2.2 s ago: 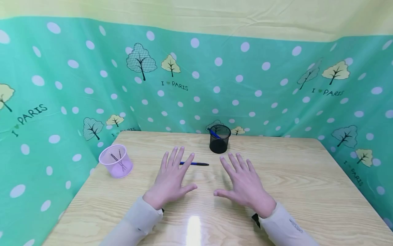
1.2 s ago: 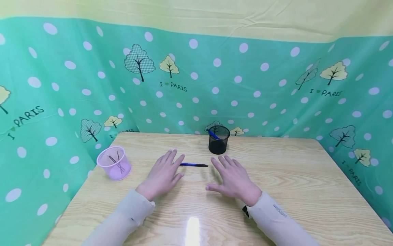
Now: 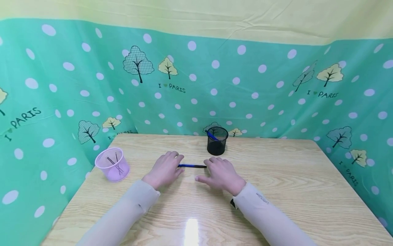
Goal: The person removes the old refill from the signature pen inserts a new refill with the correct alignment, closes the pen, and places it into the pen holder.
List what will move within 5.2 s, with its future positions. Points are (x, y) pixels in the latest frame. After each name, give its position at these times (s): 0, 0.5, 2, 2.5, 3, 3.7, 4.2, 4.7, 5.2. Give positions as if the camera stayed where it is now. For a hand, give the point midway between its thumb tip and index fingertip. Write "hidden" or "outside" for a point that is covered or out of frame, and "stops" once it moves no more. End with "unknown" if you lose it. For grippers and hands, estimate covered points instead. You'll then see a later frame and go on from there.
blue and black pen: (190, 166) (190, 166) (191, 166) (191, 166) (192, 164) (195, 164) (197, 164) stops
left hand: (180, 165) (181, 164) (180, 167) (180, 166) (182, 165) (185, 164) (187, 165) (189, 164) (191, 164)
right hand: (199, 172) (199, 169) (199, 168) (199, 168) (199, 167) (202, 166) (202, 166) (203, 165) (206, 165)

